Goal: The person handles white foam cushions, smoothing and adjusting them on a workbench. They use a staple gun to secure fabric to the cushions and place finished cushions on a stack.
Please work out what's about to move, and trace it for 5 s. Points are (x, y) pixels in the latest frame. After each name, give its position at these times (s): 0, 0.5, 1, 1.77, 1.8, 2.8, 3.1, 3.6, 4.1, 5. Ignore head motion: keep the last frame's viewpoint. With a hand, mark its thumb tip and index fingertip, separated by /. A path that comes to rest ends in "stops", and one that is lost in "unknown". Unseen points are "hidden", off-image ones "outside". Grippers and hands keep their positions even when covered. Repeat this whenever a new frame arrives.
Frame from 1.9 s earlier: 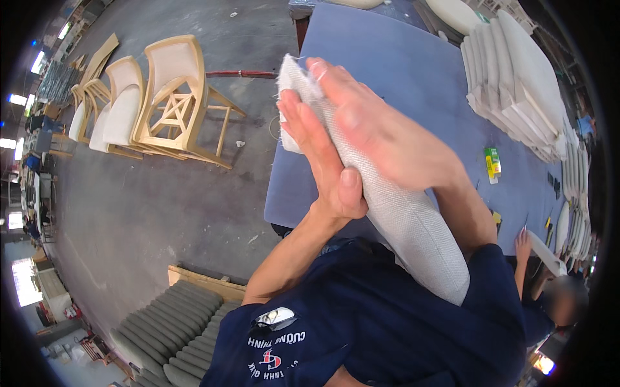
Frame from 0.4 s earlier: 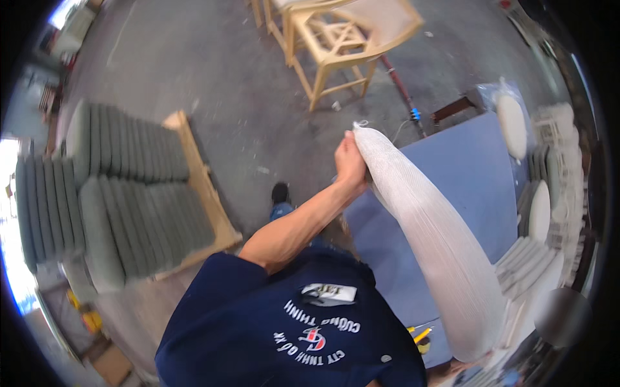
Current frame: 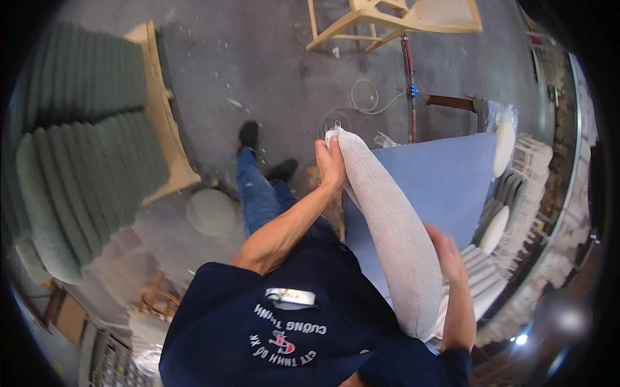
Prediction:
white fabric-covered cushion: (392, 227) (399, 213) (404, 217) (403, 211) (402, 212) (385, 233) (372, 181) (381, 231) (401, 220) (398, 221)
left hand: (332, 136)/(332, 148) (330, 146)/(329, 154) (327, 147)/(334, 148) (325, 145)/(337, 150) (324, 146)/(336, 151) (302, 131)/(306, 127) (418, 175)/(428, 165) (325, 145)/(341, 147) (319, 144)/(332, 145) (310, 142)/(318, 145)
right hand: (428, 232)/(411, 223) (332, 130)/(330, 150) (323, 132)/(328, 146) (315, 127)/(325, 144) (314, 127)/(325, 144) (306, 138)/(312, 140) (301, 135)/(308, 137) stops

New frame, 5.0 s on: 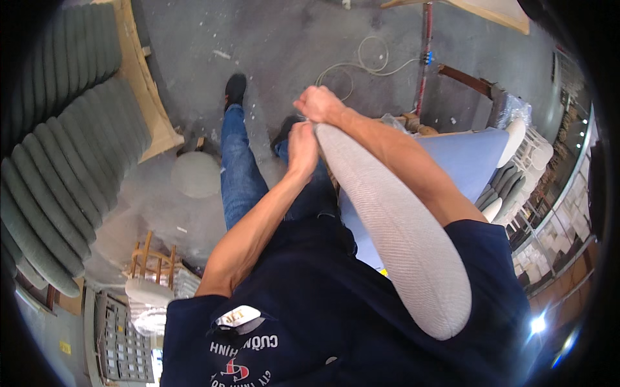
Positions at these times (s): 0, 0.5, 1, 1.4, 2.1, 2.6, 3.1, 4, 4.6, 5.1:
white fabric-covered cushion: (395, 223) (379, 228) (362, 255) (423, 331) (400, 279) (414, 317) (423, 313) (408, 241) (392, 225) (380, 206)
left hand: (305, 119)/(315, 121) (342, 156)/(357, 143) (376, 370)/(421, 301) (375, 359)/(412, 286) (345, 342)/(402, 266) outside (405, 328)/(448, 317) (345, 262)/(345, 254) (430, 207)/(426, 199) (443, 211)/(450, 200)
right hand: (296, 106)/(303, 107) (290, 106)/(298, 108) (286, 98)/(293, 98) (484, 245)/(478, 207) (435, 353)/(456, 331) (443, 328)/(447, 317) (445, 311)/(456, 297) (452, 244)/(462, 237) (337, 259)/(343, 266) (339, 272)/(337, 283)

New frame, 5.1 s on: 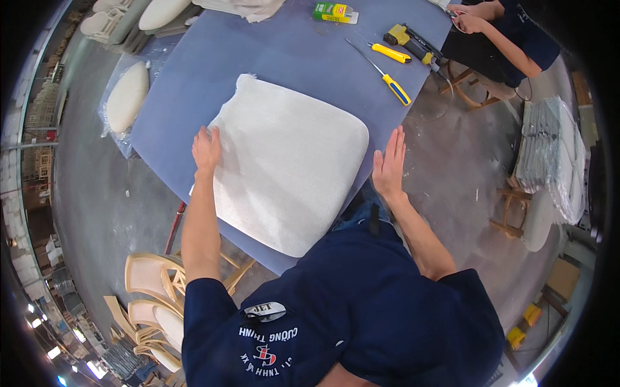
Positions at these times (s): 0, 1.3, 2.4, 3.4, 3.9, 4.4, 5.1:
yellow and black staple gun: (412, 43) (412, 43) (412, 43) (417, 45) (340, 97) (297, 122) (275, 150)
left hand: (216, 130)/(205, 129) (231, 103)/(226, 109) (225, 105)/(224, 119) (225, 108)/(226, 121) (227, 103)/(232, 116) (229, 102)/(236, 111) (229, 101)/(236, 109)
right hand: (375, 154)/(395, 133) (319, 184)/(328, 156) (256, 160)/(258, 133) (413, 52)/(414, 32) (338, 101)/(336, 99) (295, 128)/(292, 125) (272, 158)/(275, 157)

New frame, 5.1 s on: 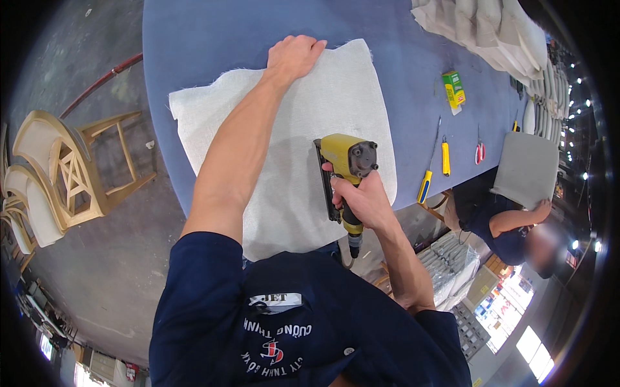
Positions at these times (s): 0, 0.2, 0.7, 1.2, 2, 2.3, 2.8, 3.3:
yellow and black staple gun: (345, 174) (342, 172) (331, 203) (288, 192) (326, 223) (402, 211) (420, 143) (420, 152)
left hand: (323, 44)/(312, 53) (324, 44)/(313, 54) (257, 57)/(244, 65) (255, 57)/(245, 66) (221, 63)/(216, 61) (171, 175)/(172, 172) (213, 226)/(212, 217) (217, 223)/(221, 213)
right hand: (334, 178)/(329, 172) (330, 180)/(328, 176) (315, 215)/(314, 200) (272, 205)/(278, 186) (323, 241)/(334, 196) (394, 217)/(412, 196) (411, 149)/(426, 134) (374, 132)/(376, 118)

